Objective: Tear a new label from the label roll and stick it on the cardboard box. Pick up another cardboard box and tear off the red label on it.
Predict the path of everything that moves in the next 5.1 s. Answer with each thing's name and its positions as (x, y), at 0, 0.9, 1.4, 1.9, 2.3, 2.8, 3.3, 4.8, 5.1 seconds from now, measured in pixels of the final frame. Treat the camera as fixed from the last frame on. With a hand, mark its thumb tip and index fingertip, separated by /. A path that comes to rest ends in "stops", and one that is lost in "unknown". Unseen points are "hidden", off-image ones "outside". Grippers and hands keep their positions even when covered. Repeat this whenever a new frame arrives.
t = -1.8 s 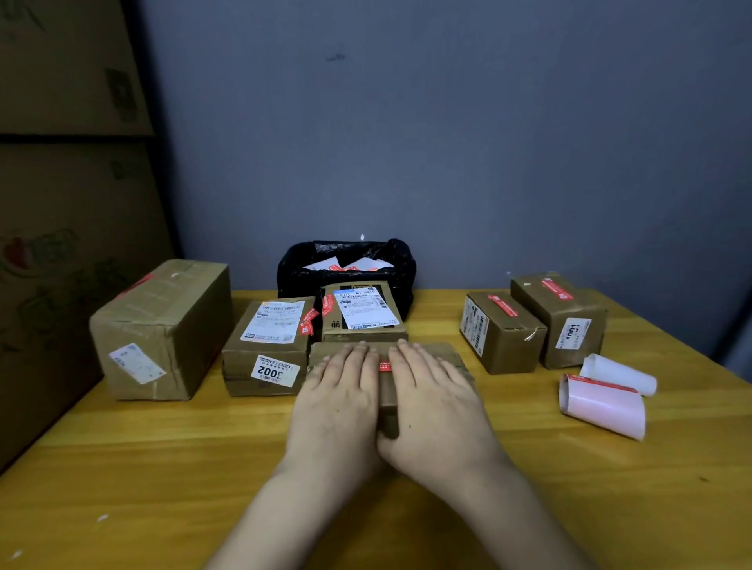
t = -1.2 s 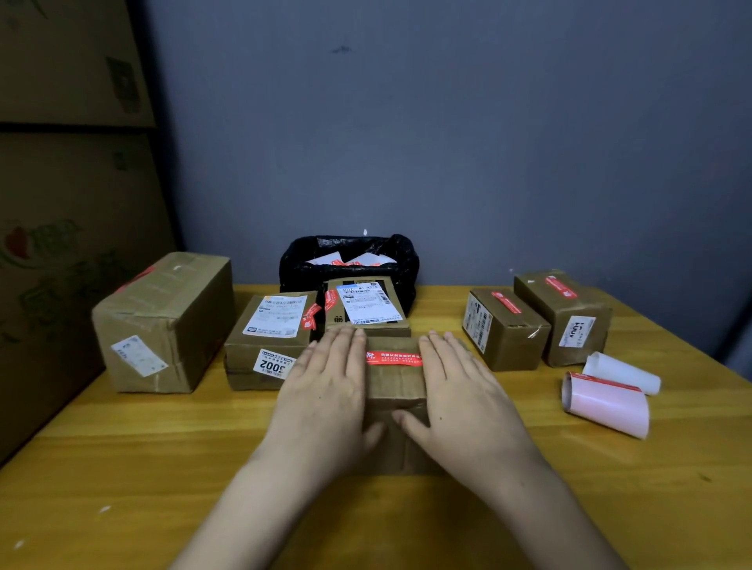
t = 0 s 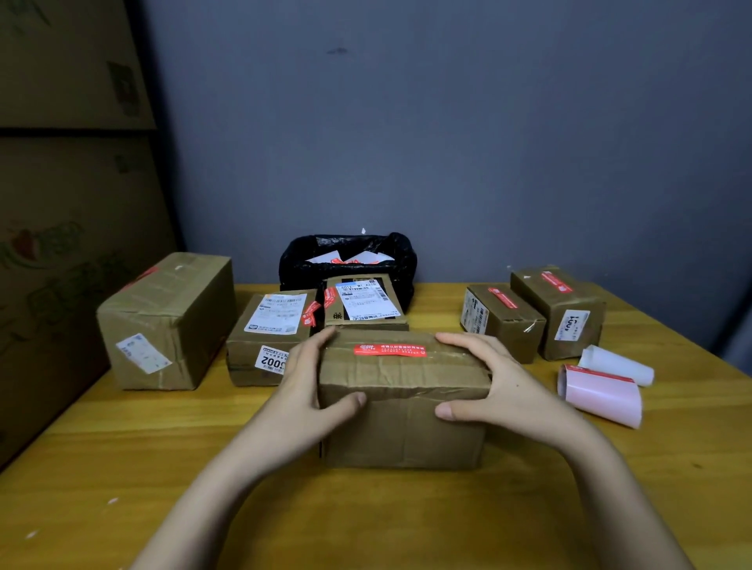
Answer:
plain cardboard box with a red sticker: (402, 397) (501, 294) (475, 254) (455, 270) (459, 297) (467, 301) (458, 298) stops
black-printed cardboard box with a white shipping label: (364, 308) (364, 308) (364, 308) (364, 308) (364, 308) (364, 308) (364, 308) (355, 317) (359, 287)
creased red label: (329, 296) (329, 296) (329, 296) (329, 296) (329, 296) (329, 296) (329, 296) (332, 292) (337, 261)
left hand: (369, 398)/(341, 322) (421, 235)/(428, 252) (479, 298)/(429, 248) (477, 283)/(428, 243) (467, 305)/(421, 268) (466, 318)/(425, 275) (462, 323)/(428, 270) (320, 282)/(322, 276) (314, 229)/(304, 243)
right hand: (431, 411)/(431, 332) (567, 294)/(547, 297) (529, 269)/(495, 291) (498, 289)/(459, 321) (490, 318)/(451, 355) (485, 331)/(453, 363) (495, 342)/(487, 349) (331, 310)/(364, 275) (343, 295)/(374, 245)

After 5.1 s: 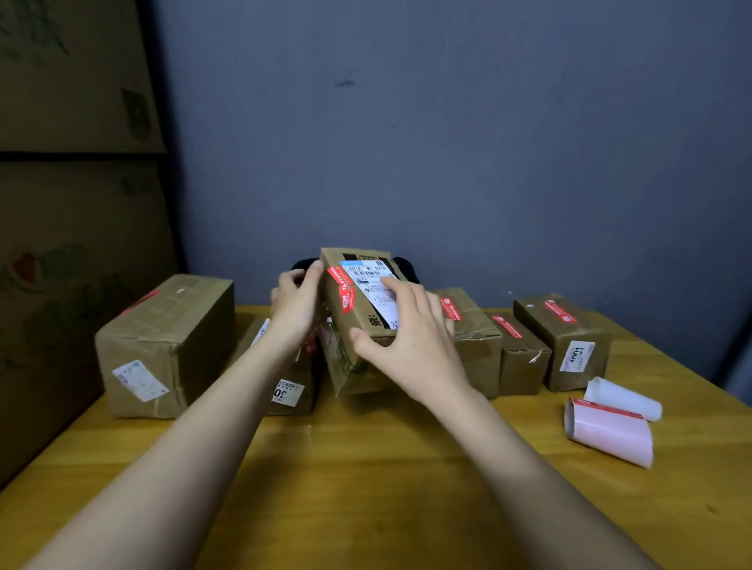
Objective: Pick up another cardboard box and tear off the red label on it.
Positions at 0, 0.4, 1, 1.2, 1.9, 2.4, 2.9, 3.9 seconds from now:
black-printed cardboard box with a white shipping label: (367, 320) (369, 314) (394, 297) (388, 300) (382, 323) (373, 329) (382, 347) (380, 342)
smooth red label: hidden hidden hidden (383, 242) (378, 280) (368, 310) (392, 343) (393, 347)
creased red label: (343, 289) (348, 322) (388, 351) (385, 357) hidden hidden hidden hidden
left hand: (320, 256)/(309, 269) (331, 268)/(333, 289) (346, 326)/(337, 299) (345, 346)/(342, 320) (329, 342)/(318, 308) (332, 342)/(308, 291) (349, 351)/(317, 294) (351, 353)/(309, 299)
right hand: (350, 326)/(381, 274) (385, 364)/(397, 285) (441, 328)/(465, 291) (439, 338)/(468, 297) (451, 340)/(460, 311) (441, 349)/(455, 307) (429, 339)/(426, 321) (431, 341)/(428, 341)

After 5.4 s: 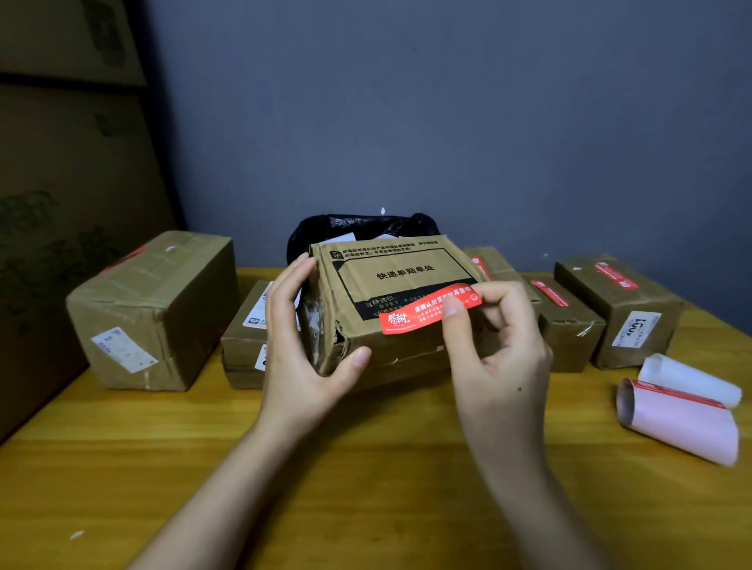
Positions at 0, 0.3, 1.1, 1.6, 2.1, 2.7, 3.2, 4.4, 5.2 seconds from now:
black-printed cardboard box with a white shipping label: (394, 308) (394, 311) (402, 316) (394, 326) (384, 411) (389, 425) stops
smooth red label: (430, 309) (431, 310) (451, 293) (456, 259) (436, 300) (421, 292) (411, 284) (383, 352) (379, 358)
left hand: (368, 330)/(313, 259) (370, 331)/(319, 263) (364, 329)/(336, 262) (297, 272)/(316, 280) (318, 336)/(345, 332) (341, 293)/(347, 305) (368, 265)/(365, 287) (349, 317)/(327, 328) (347, 335)/(325, 335)
right hand: (450, 300)/(453, 304) (449, 299)/(450, 302) (477, 288)/(475, 274) (484, 255)/(459, 244) (455, 302)/(428, 304) (462, 288)/(446, 284) (462, 286)/(444, 292) (419, 320)/(431, 339) (407, 324)/(421, 341)

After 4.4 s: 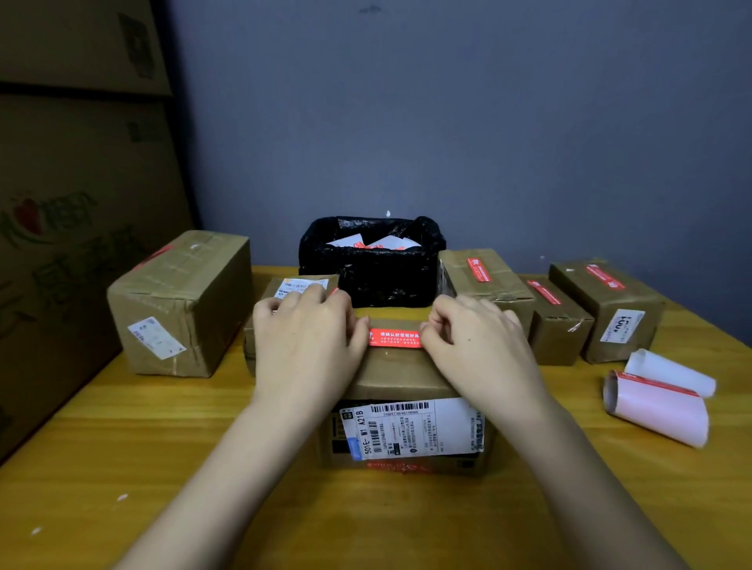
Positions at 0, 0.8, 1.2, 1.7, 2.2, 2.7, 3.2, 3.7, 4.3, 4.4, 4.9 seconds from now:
black-printed cardboard box with a white shipping label: (402, 397) (402, 397) (402, 397) (402, 397) (402, 397) (402, 397) (402, 397) (402, 397) (406, 396) (407, 388) (398, 314)
smooth red label: (395, 338) (390, 344) (391, 344) (388, 343) (388, 343) (388, 343) (388, 343) (388, 343) (386, 335) (385, 320) hidden
creased red label: (397, 467) (397, 467) (397, 467) (397, 467) (397, 467) (397, 467) (397, 467) (397, 467) (405, 461) (401, 455) (403, 351)
left hand: (364, 308)/(344, 318) (361, 325)/(341, 325) (361, 322)/(345, 318) (339, 301)/(350, 275) (399, 395)/(386, 303) (400, 394)/(370, 294) (389, 402)/(359, 295) (388, 400)/(358, 298) (368, 395)/(343, 306) (378, 378)/(335, 292) (319, 286)/(338, 285)
right hand: (426, 312)/(436, 329) (415, 316)/(428, 330) (415, 320)/(433, 329) (445, 305)/(432, 293) (374, 407)/(380, 308) (376, 391)/(402, 305) (389, 381)/(421, 303) (389, 381)/(413, 303) (428, 391)/(440, 316) (433, 374)/(450, 306) (467, 323)/(475, 274)

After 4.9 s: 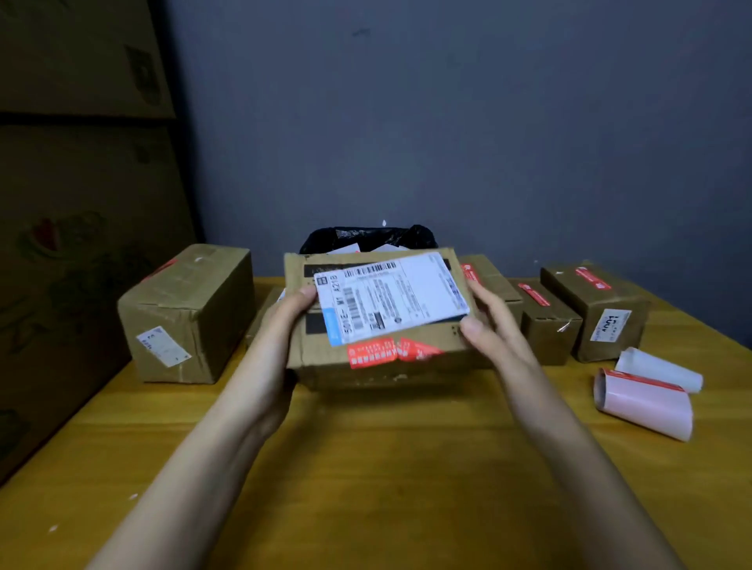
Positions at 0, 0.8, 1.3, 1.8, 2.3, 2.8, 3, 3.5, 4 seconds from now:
black-printed cardboard box with a white shipping label: (385, 315) (402, 309) (388, 294) (394, 291) (390, 309) (385, 315) (383, 315) stops
creased red label: (394, 351) (407, 293) (399, 270) (407, 284) (402, 307) (394, 312) stops
left hand: (314, 293)/(333, 291) (317, 292)/(348, 285) (296, 247)/(355, 261) (324, 259)/(353, 264) (323, 287)/(350, 279) (318, 288)/(347, 289) (319, 296)/(329, 282) (328, 302)/(319, 278) (324, 299)/(329, 280)
right hand: (451, 323)/(459, 278) (464, 289)/(473, 254) (458, 285)/(461, 251) (430, 292)/(446, 276) (437, 306)/(446, 291) (423, 317)/(432, 298) (429, 317)/(433, 313) (431, 319)/(442, 318) (415, 329)/(434, 313)

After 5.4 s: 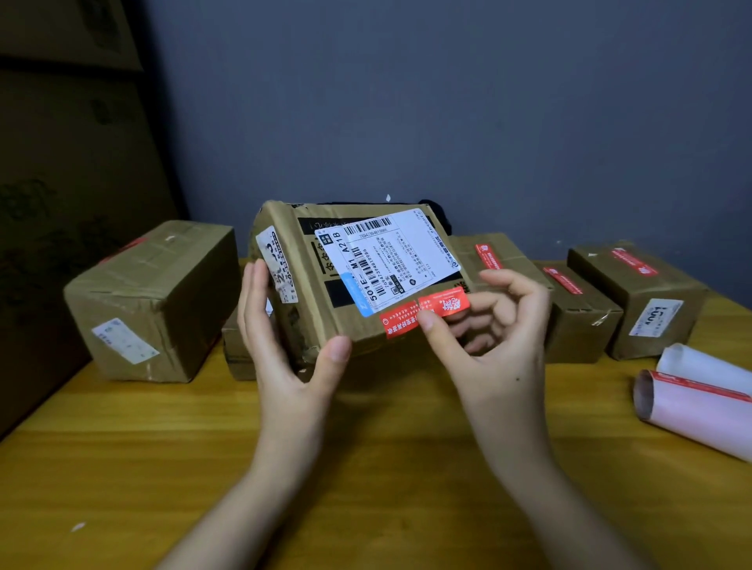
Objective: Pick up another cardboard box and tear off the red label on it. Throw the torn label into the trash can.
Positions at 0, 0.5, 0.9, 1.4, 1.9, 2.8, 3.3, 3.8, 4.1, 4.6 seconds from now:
black-printed cardboard box with a white shipping label: (358, 282) (361, 284) (362, 283) (363, 282) (369, 282) (409, 347) (402, 401) stops
creased red label: (425, 310) (430, 312) (435, 310) (435, 304) (501, 270) (537, 237) (485, 266) (483, 251) (442, 185) (399, 138)
left hand: (345, 326)/(265, 261) (355, 330)/(270, 265) (351, 328)/(268, 264) (350, 326)/(272, 260) (287, 282)/(286, 250) (355, 315)/(317, 240) (345, 340)/(325, 304) (373, 274)/(377, 223) (436, 169)/(436, 171) (394, 148)/(393, 130)
right hand: (417, 314)/(477, 274) (430, 320)/(476, 276) (432, 319)/(485, 268) (423, 322)/(471, 247) (486, 273)/(546, 216) (532, 253)/(555, 198) (487, 272)/(508, 228) (489, 243)/(504, 205) (451, 162)/(463, 125) (420, 125)/(414, 97)

